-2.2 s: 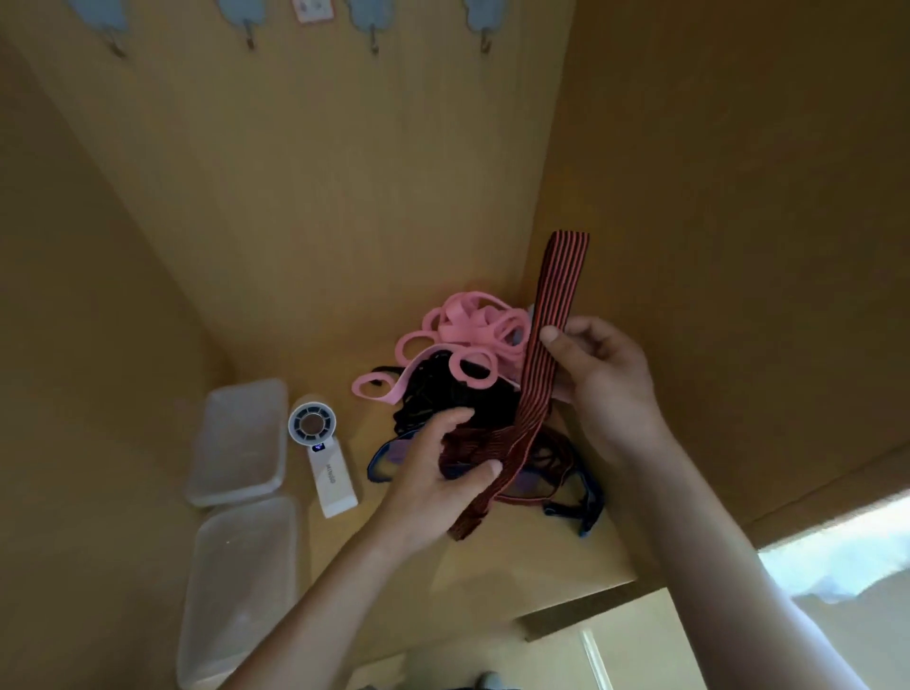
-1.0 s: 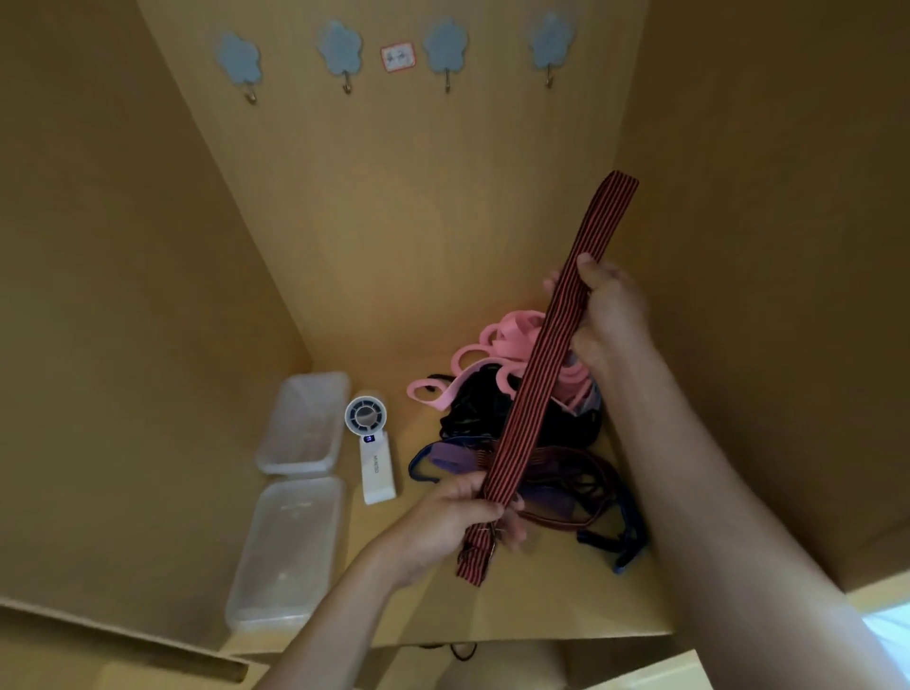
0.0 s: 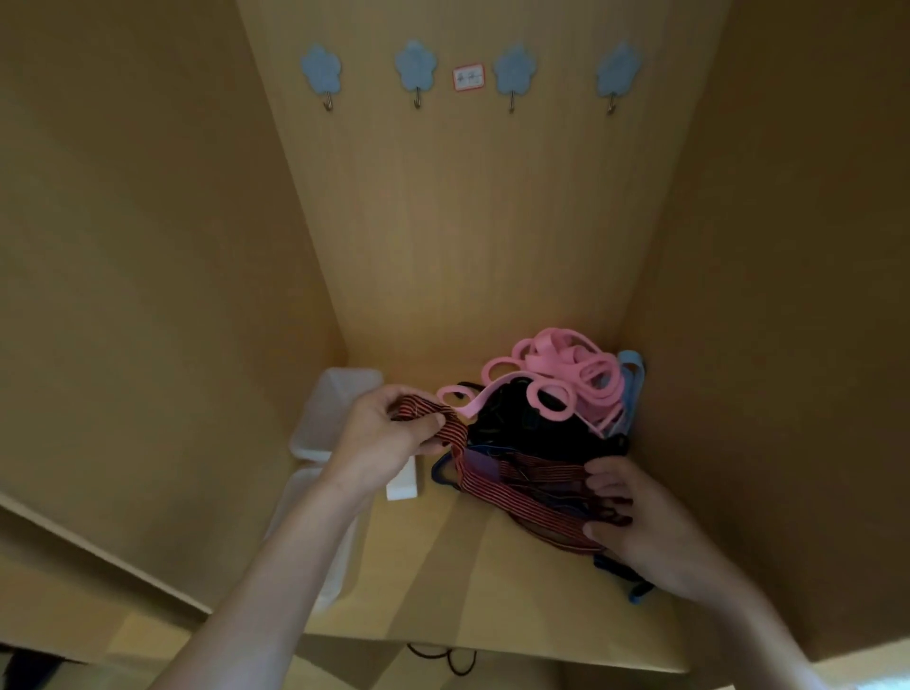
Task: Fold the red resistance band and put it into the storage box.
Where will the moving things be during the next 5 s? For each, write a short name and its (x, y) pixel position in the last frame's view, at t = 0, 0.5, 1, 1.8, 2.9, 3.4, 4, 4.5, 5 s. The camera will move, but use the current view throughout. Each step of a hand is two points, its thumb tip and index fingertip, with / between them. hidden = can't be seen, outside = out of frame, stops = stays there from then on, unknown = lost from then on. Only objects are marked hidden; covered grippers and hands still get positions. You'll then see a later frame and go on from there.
red and black striped resistance band: (515, 504) (490, 474) (478, 446) (479, 359) (467, 428) (498, 437) (474, 439) (499, 476) (498, 454)
left hand: (439, 418)/(434, 406) (491, 399)/(502, 400) (476, 339)/(499, 349) (487, 238)/(495, 232) (493, 323)/(520, 347) (511, 325)/(556, 338) (465, 293)/(532, 377) (463, 333)/(531, 365) (499, 410)/(528, 388)
right hand: (579, 527)/(579, 476) (502, 420)/(509, 413) (533, 352)/(521, 348) (473, 237)/(471, 217) (520, 308)/(495, 272) (532, 369)/(502, 344) (495, 352)/(496, 357) (505, 398)/(468, 366) (512, 405)/(503, 362)

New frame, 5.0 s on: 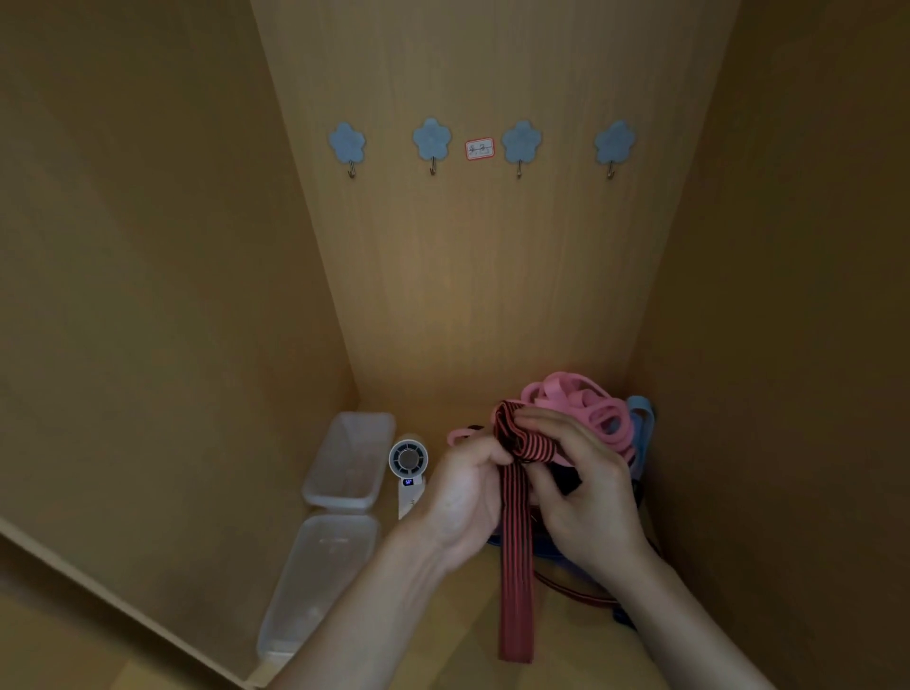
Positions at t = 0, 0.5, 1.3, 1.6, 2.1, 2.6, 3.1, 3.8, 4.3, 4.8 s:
red and black striped resistance band: (516, 505) (502, 472) (534, 427) (532, 417) (520, 456) (546, 470) (541, 455) (523, 478) (503, 455) (507, 463)
left hand: (517, 460)/(544, 438) (537, 469)/(537, 436) (557, 471)/(520, 466) (552, 454)/(525, 463) (535, 399)/(536, 399) (538, 394)/(558, 396) (554, 390)/(582, 376) (485, 359)/(557, 394) (469, 350)/(532, 390) (482, 369)/(548, 422)
right hand: (528, 454)/(519, 412) (560, 406)/(553, 385) (543, 432)/(528, 398) (575, 406)/(543, 384) (575, 420)/(533, 391) (539, 432)/(556, 385) (542, 402)/(567, 364) (537, 417)/(527, 390) (505, 447)/(501, 422) (505, 437)/(505, 403)

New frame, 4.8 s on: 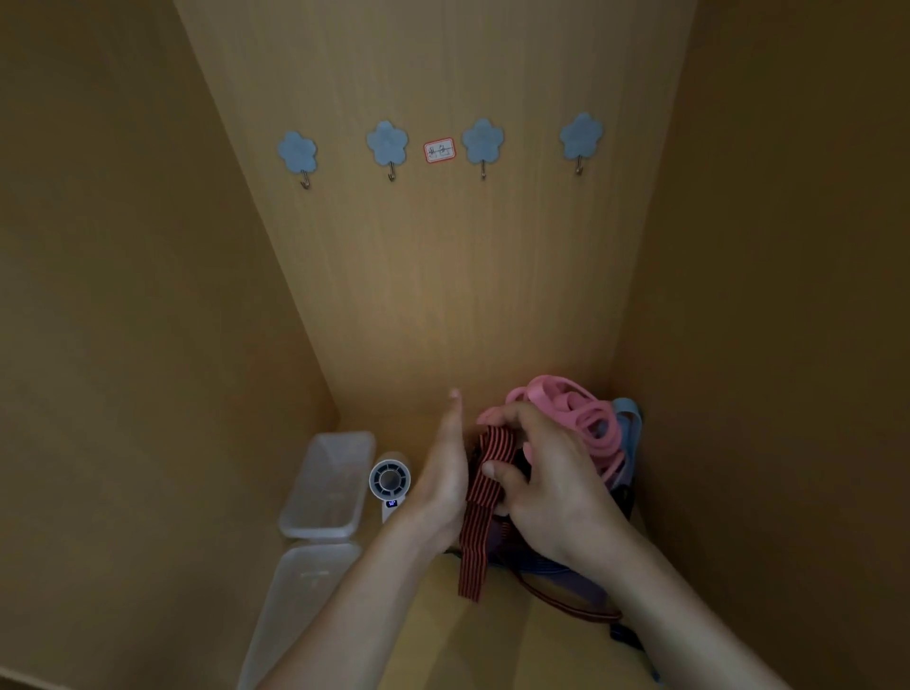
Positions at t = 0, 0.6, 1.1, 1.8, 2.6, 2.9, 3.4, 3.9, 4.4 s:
red and black striped resistance band: (485, 491) (472, 505) (480, 489) (459, 476) (463, 493) (405, 506) (434, 508) (441, 545) (454, 550)
left hand: (453, 390)/(527, 441) (429, 386)/(490, 427) (447, 378)/(507, 418) (418, 408)/(485, 441) (457, 534)/(457, 492) (398, 539)/(389, 509) (327, 551)/(334, 536) (323, 528)/(327, 535) (308, 526)/(308, 538)
right hand: (481, 462)/(478, 428) (482, 485)/(465, 476) (471, 489)/(473, 436) (472, 519)/(460, 499) (452, 526)/(467, 473) (398, 517)/(402, 481) (436, 505)/(434, 486) (434, 542)/(440, 523) (454, 545)/(454, 523)

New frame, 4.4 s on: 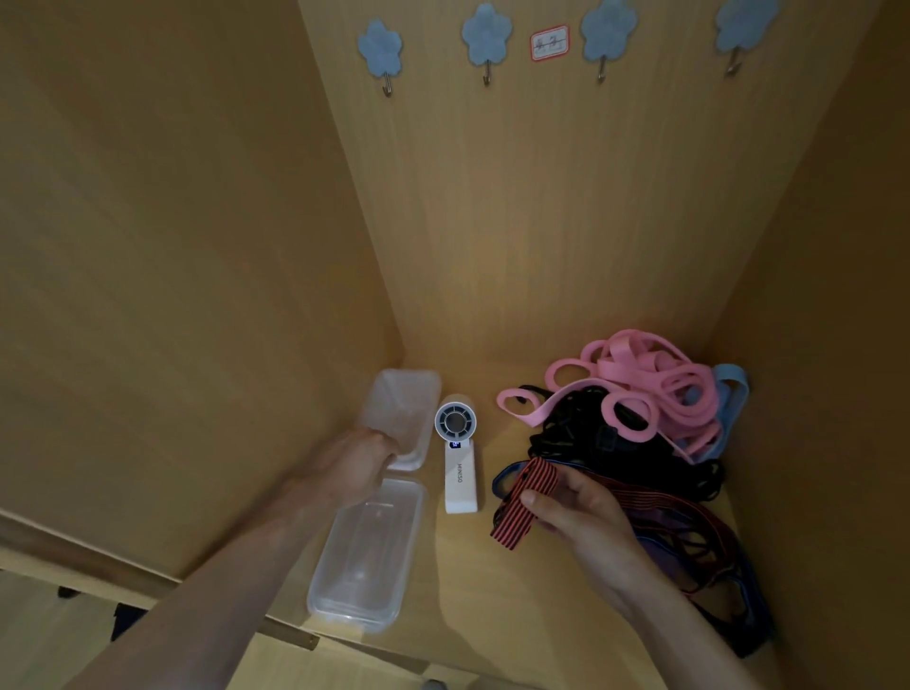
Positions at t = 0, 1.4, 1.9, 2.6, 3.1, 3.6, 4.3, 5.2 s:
red and black striped resistance band: (522, 502) (626, 494) (528, 567) (473, 593) (470, 598) (470, 599) (473, 579) (473, 579)
red and black striped resistance band: (675, 521) (675, 521) (675, 521) (675, 521) (675, 521) (675, 521) (675, 521) (638, 509)
clear plastic storage box: (398, 417) (525, 544) (531, 596) (504, 595) (496, 583) (494, 581) (503, 580) (503, 580)
left hand: (375, 457)/(374, 468) (492, 634)/(508, 632) outside/(531, 656) (483, 662)/(457, 566) (490, 666)/(467, 547) (502, 687)/(480, 551) (464, 631)/(443, 529) (569, 647)/(585, 607)
right hand: (523, 498)/(523, 476) (632, 491)/(629, 460) (518, 566)/(536, 537) (466, 582)/(480, 585) (480, 584)/(498, 573) (486, 615)/(500, 589) (548, 593)/(544, 584) (647, 559)/(651, 554)

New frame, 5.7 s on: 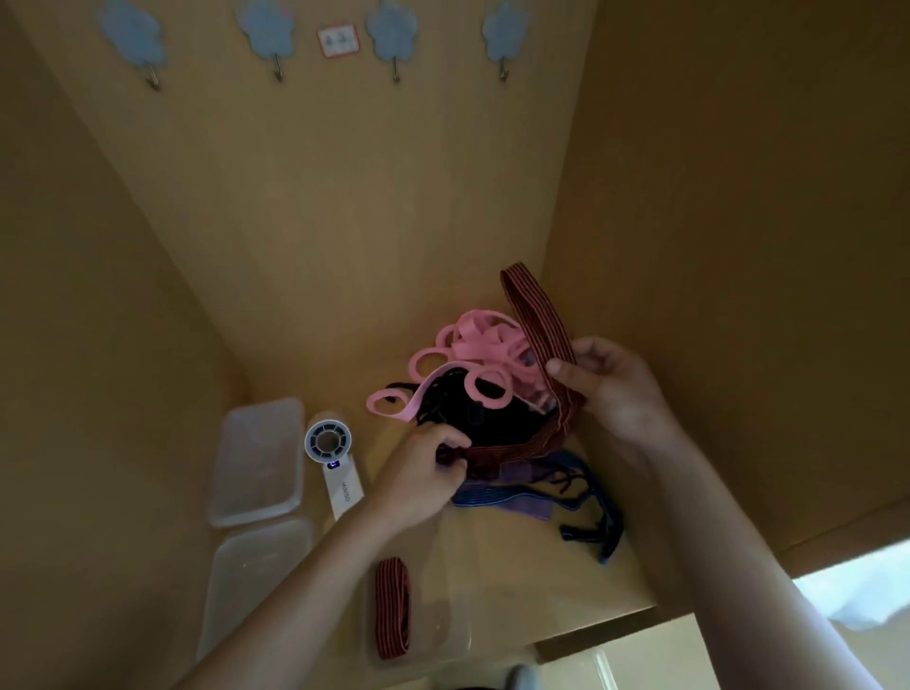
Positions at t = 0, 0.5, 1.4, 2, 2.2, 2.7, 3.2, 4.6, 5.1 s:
red and black striped resistance band: (559, 398) (531, 265) (384, 247) (307, 203) (342, 252) (369, 311) (363, 282) (424, 261) (394, 254)
left hand: (464, 461)/(473, 445) (527, 383)/(534, 387) (392, 125)/(446, 121) (280, 137)/(367, 153) (306, 186)/(393, 194) (326, 235)/(433, 246) (349, 171)/(359, 155) (364, 113)/(435, 139) (299, 25)/(429, 129)
right hand: (548, 366)/(551, 357) (531, 150)/(542, 150) (510, 224)/(483, 165) (383, 160)/(331, 91) (364, 200)/(300, 146) (370, 346)/(329, 266) (394, 147)/(397, 136) (429, 169)/(410, 133) (411, 202)/(374, 165)

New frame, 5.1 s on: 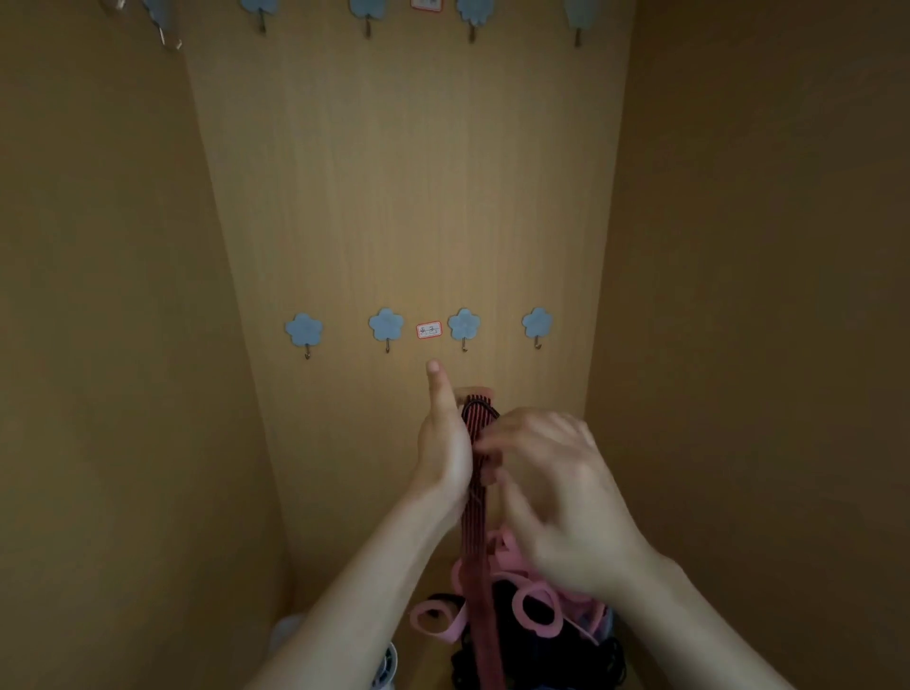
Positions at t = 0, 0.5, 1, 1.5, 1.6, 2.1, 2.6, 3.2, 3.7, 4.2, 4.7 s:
red and black striped resistance band: (476, 491) (484, 475) (507, 466) (509, 466) (510, 467) (512, 473) (508, 478) (470, 514) (479, 526) (480, 543) (462, 547)
left hand: (434, 360)/(501, 405) (461, 392)/(521, 435) (517, 480)/(520, 472) (517, 485)/(520, 479) (518, 487)/(521, 493) (510, 483)/(527, 495) (505, 487)/(520, 498) (432, 422)/(499, 462) (444, 432)/(483, 437) (428, 439)/(501, 484) (429, 431)/(491, 471)
right hand: (502, 469)/(479, 444) (499, 418)/(496, 426) (522, 417)/(514, 442) (526, 455)/(518, 447) (526, 457)/(518, 451) (536, 463)/(517, 456) (523, 469)/(525, 452) (473, 556)/(460, 519) (467, 494)/(468, 464) (482, 499)/(467, 471) (456, 553)/(455, 540)

